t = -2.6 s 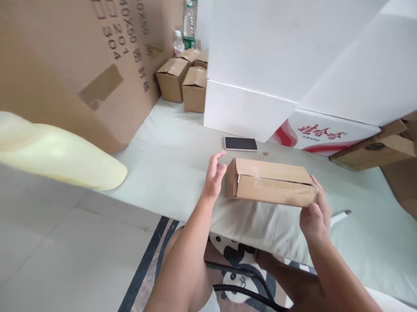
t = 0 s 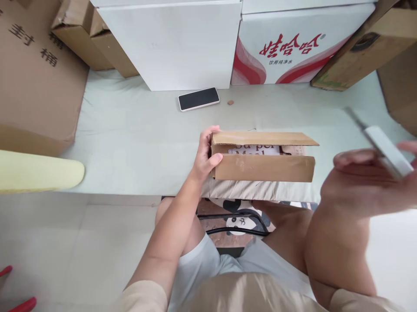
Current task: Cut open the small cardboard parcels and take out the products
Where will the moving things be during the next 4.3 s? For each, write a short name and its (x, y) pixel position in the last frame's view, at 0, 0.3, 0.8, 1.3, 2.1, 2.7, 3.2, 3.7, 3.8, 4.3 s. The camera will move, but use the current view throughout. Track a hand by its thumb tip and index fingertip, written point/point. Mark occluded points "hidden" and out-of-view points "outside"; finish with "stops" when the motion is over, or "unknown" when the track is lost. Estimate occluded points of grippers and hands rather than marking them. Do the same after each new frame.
small brown cardboard parcel: (263, 157) (261, 154) (260, 161) (259, 165) (257, 162) (340, 114) stops
white utility knife: (305, 147) (306, 141) (332, 157) stops
white Su-per Meal box: (255, 151) (255, 151) (255, 151) (255, 151) (314, 127) (195, 163) (255, 175) (247, 135) (247, 114) (244, 59)
left hand: (221, 157)/(218, 129) (213, 150)/(208, 136) (220, 158)/(229, 159) unknown

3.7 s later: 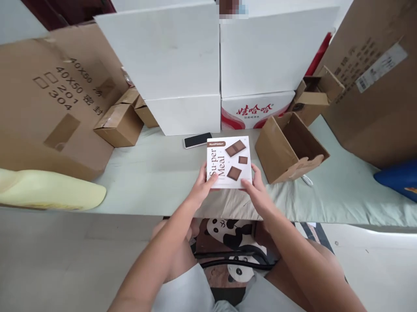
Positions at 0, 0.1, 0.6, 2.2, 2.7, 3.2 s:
small brown cardboard parcel: (290, 149) (290, 149) (290, 149) (290, 149) (289, 146) (306, 140)
white Su-per Meal box: (229, 162) (228, 149) (222, 120) hidden (296, 108) (296, 108)
left hand: (219, 167)/(211, 157) (218, 155)/(211, 146) (203, 119)/(206, 125) (215, 186)/(217, 179) (218, 186)/(219, 178) (219, 187)/(221, 180)
right hand: (240, 172)/(246, 160) (239, 158)/(245, 147) (232, 122)/(234, 119) unknown

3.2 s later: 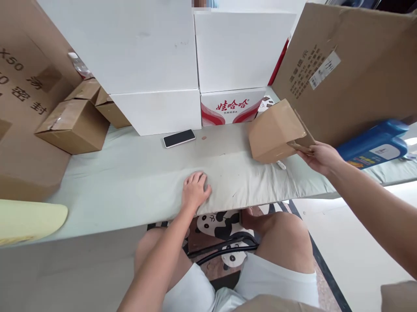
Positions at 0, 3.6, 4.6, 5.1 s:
small brown cardboard parcel: (279, 132) (270, 102) stops
small brown cardboard parcel: (74, 127) hidden (234, 178) (235, 178)
white utility knife: (281, 165) (271, 154) (229, 164) (232, 171)
right hand: (305, 151)/(305, 142) (269, 160)/(273, 155) (215, 168)/(213, 169) (213, 174)/(212, 176)

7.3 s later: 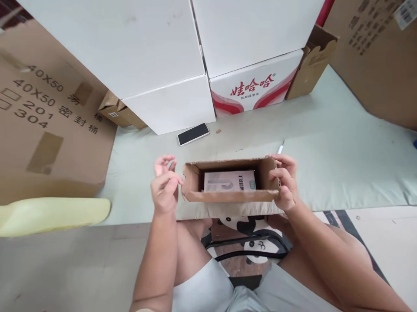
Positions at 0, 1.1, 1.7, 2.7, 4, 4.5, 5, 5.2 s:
small brown cardboard parcel: (231, 180) (236, 175) (232, 173) (292, 131) (281, 130) stops
teal and white product box: (229, 182) (241, 177) (215, 169) (185, 164) (195, 94) (272, 108) (339, 116) (319, 96)
left hand: (176, 178)/(183, 186) (233, 190)/(241, 184) (216, 173)/(197, 182) (165, 157)/(165, 159) (191, 103)/(192, 110) (184, 154)/(187, 157) (211, 171)/(211, 164) (213, 169)/(214, 166)
right hand: (280, 186)/(265, 181) (248, 200)/(269, 165) (247, 199)/(263, 163) (278, 157)/(329, 127) (206, 101)/(205, 105) (314, 143)/(276, 114) (355, 116)/(355, 122) (324, 105)/(331, 107)

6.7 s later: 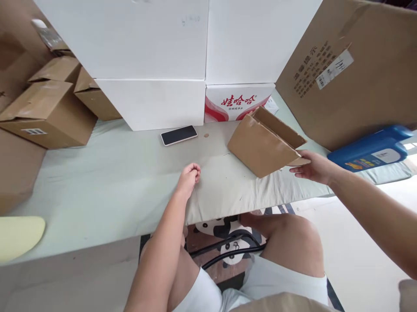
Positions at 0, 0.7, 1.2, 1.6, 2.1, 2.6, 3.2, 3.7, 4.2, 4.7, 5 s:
small brown cardboard parcel: (266, 142) (274, 114) (278, 100) (277, 95) stops
small brown cardboard parcel with white label: (49, 115) (49, 115) (49, 115) (49, 115) (49, 115) (57, 122) (198, 177) (228, 168) (243, 175) (245, 180) (245, 179)
white utility knife: (272, 162) (272, 162) (272, 162) (272, 162) (272, 162) (272, 162) (272, 162) (268, 157) (303, 149) (292, 180) (272, 177)
left hand: (199, 176)/(199, 171) (201, 172)/(202, 168) (201, 168)/(201, 167) (193, 168)/(194, 165) (139, 172)/(130, 187) (120, 177)/(117, 191) (150, 169)/(152, 163) (196, 170)/(190, 159) (212, 185)/(209, 171) (219, 187)/(215, 174) (219, 186)/(215, 173)

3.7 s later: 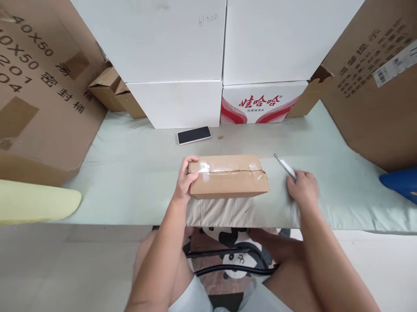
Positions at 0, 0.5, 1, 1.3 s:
small brown cardboard parcel with white label: (228, 176) (244, 185) (247, 190) (247, 189)
white utility knife: (286, 167) (327, 167) (298, 209) (275, 198)
left hand: (195, 173)/(192, 161) (210, 191)/(209, 175) (216, 195)/(215, 180) (216, 194)/(215, 179)
right hand: (285, 176)/(287, 172) (319, 174)/(315, 161) (281, 201)/(270, 197) (252, 194)/(247, 195)

